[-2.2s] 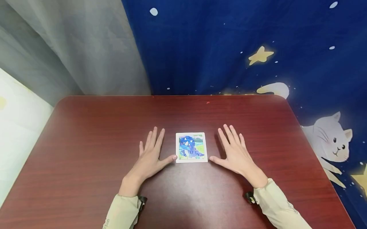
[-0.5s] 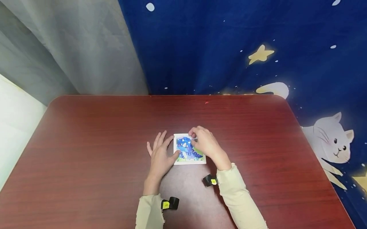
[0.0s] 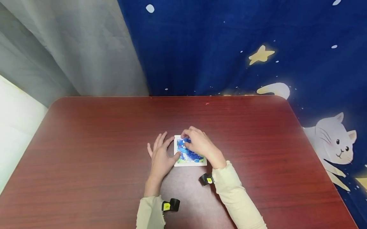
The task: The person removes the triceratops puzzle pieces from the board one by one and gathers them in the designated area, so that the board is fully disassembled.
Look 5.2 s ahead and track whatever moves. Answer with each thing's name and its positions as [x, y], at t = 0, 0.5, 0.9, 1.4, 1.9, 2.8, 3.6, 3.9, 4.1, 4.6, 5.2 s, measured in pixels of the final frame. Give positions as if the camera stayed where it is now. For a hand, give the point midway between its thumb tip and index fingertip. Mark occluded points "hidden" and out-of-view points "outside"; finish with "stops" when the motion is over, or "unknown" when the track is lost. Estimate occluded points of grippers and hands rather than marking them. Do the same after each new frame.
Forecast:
blue and white corner puzzle piece: [181, 142] [181, 143] [181, 143] [181, 142] [181, 142] [181, 141] [192, 134] [207, 134] [211, 133] [210, 137] [208, 138]
right hand: [180, 142] [180, 142] [180, 142] [179, 142] [177, 143] [178, 143] [190, 134] [204, 135] [210, 134] [209, 137] [207, 139]

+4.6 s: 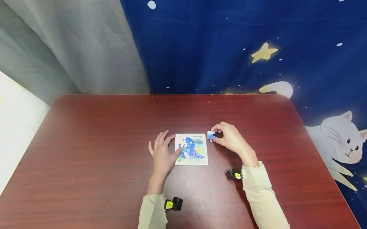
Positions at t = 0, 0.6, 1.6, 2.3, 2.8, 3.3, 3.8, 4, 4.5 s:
right hand: [210, 136] [208, 137] [208, 137] [189, 141] [184, 143] stops

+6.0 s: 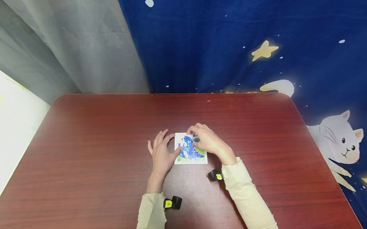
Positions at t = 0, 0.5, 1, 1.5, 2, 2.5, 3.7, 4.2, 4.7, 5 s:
blue and white edge puzzle piece: [189, 139] [190, 138] [192, 134] [216, 132] [221, 133] [220, 135] stops
right hand: [188, 140] [188, 139] [192, 134] [216, 132] [220, 133] [220, 134] [220, 135] [220, 136] [224, 130] [226, 128]

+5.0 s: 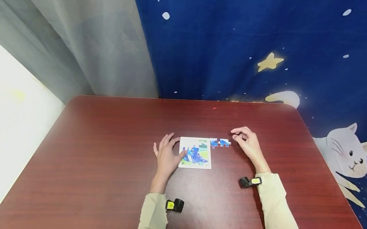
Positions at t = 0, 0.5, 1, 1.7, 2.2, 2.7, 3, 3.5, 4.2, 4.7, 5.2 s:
green and teal corner puzzle piece: [203, 144] [203, 144] [203, 144] [203, 144] [203, 144] [203, 144] [204, 143] [210, 146] [235, 143] stops
right hand: [231, 133] [207, 141] [197, 147] [198, 147] [200, 144] [200, 145] [202, 145] [209, 146] [233, 144] stops

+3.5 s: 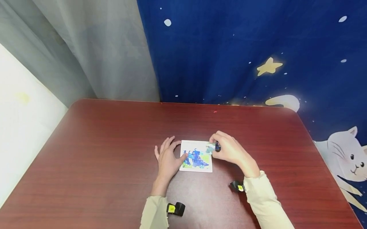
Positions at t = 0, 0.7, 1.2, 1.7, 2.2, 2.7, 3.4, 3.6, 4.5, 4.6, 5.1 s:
green and teal corner puzzle piece: [210, 148] [235, 146] stops
right hand: [210, 148] [233, 147] [235, 147] [236, 147] [236, 147] [235, 147] [235, 148] [235, 148] [235, 147] [235, 147] [230, 141]

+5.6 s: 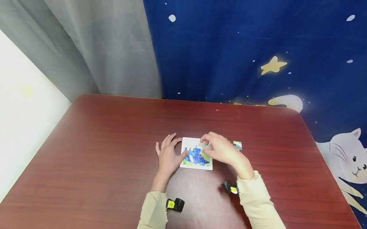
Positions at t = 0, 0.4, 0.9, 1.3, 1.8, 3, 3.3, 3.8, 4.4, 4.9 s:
light blue edge puzzle piece: [189, 152] [189, 152] [189, 153] [188, 153] [190, 152] [189, 152] [189, 150] [215, 142] [220, 150] [219, 153]
right hand: [199, 147] [188, 154] [188, 154] [188, 154] [188, 154] [188, 152] [190, 149] [215, 143] [223, 150] [221, 153]

